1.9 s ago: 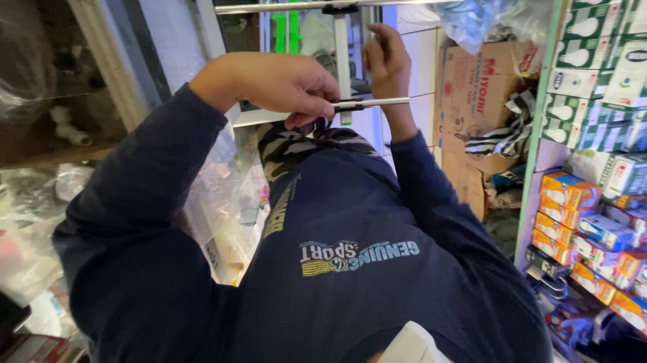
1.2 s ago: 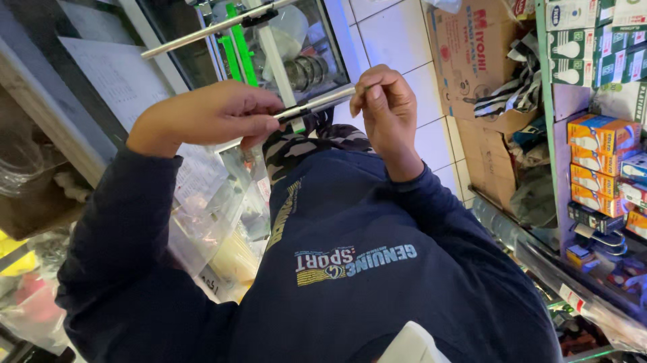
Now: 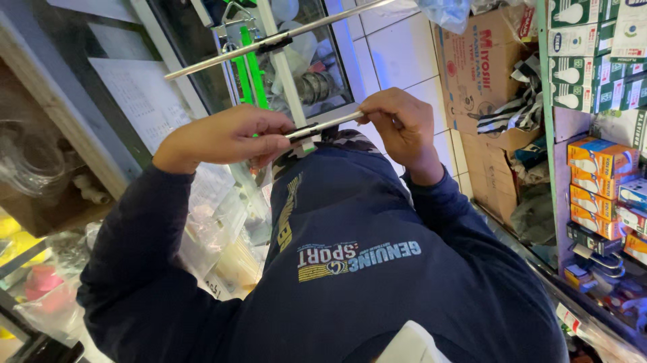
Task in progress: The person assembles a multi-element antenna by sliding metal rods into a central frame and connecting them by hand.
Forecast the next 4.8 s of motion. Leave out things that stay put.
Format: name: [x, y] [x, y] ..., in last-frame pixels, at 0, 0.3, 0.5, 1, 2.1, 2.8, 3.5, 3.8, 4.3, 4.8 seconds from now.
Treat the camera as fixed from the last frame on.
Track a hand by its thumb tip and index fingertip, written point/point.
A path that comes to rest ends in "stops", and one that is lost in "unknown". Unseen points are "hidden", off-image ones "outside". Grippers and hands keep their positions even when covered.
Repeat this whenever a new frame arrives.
multi-element metal antenna: [284, 76] [285, 60] [285, 61] [288, 69] [309, 68] [316, 65] [303, 65] [302, 66] [306, 68] [307, 61]
left hand: [285, 146]/[290, 152] [287, 140]/[295, 147] [289, 140]/[297, 146] [307, 117]/[303, 139] [310, 83]/[326, 110] [282, 59]/[333, 81] [305, 75]/[318, 81] [306, 77]/[319, 84] [313, 80]/[323, 88] [313, 78]/[325, 80]
right hand: [372, 109]/[366, 106] [372, 108]/[365, 104] [372, 109]/[366, 105] [363, 117]/[360, 112] [391, 93]/[367, 117] [398, 84]/[377, 110] [389, 99]/[372, 83] [355, 109]/[353, 97] [354, 112]/[353, 104] [340, 74]/[338, 67]

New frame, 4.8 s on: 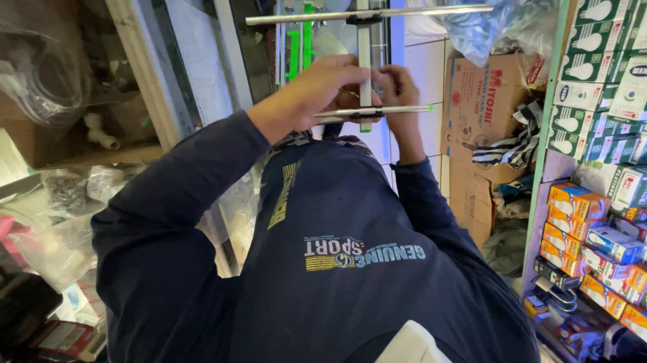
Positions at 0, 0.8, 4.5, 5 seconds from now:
multi-element metal antenna: [364, 52] [383, 69] [327, 69] [303, 62]
small green end cap: [431, 107] [442, 128] [384, 163] [369, 161]
small green end cap: hidden hidden [273, 179] [246, 177]
left hand: [366, 70]/[375, 76] [381, 112]/[368, 120] unknown
right hand: [383, 76]/[380, 69] [375, 65]/[371, 70] [343, 74]/[295, 49] [237, 210]/[232, 198]

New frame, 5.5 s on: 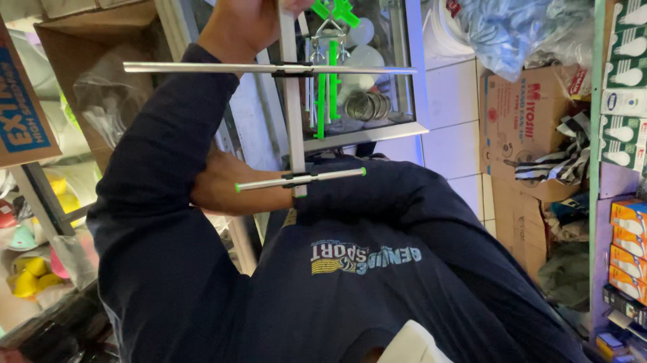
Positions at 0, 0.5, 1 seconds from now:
multi-element metal antenna: [291, 81] [271, 97] [287, 78]
small green end cap: [363, 171] [347, 212] [343, 214]
small green end cap: [238, 188] [218, 222] [229, 213]
left hand: outside/[289, 11] outside outside
right hand: [206, 200]/[203, 196] [324, 87]/[319, 75] [295, 8]/outside

